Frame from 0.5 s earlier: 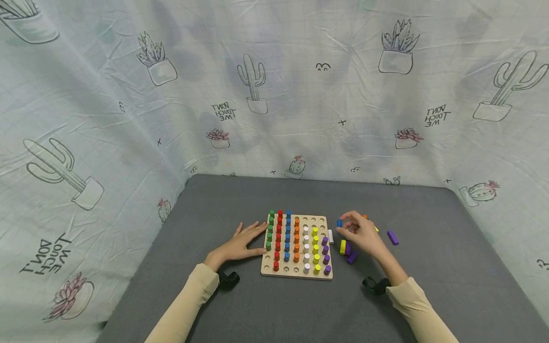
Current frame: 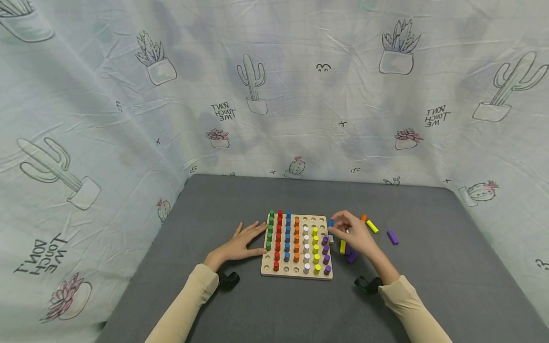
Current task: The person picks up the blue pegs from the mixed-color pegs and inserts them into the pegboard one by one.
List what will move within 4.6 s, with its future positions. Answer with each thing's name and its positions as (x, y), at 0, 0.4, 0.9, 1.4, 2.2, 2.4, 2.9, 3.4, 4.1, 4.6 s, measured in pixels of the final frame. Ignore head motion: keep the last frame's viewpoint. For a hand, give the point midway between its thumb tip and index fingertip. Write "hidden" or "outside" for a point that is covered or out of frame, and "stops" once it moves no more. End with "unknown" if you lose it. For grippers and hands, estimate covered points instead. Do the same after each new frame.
blue wooden peg: (330, 225) (324, 225) (317, 228) (310, 230) (301, 239) (299, 241) (295, 247) (291, 253) (288, 260) (288, 264)
right hand: (329, 227) (323, 227) (316, 230) (308, 233) (299, 243) (298, 245) (294, 251) (290, 257) (286, 264) (286, 266)

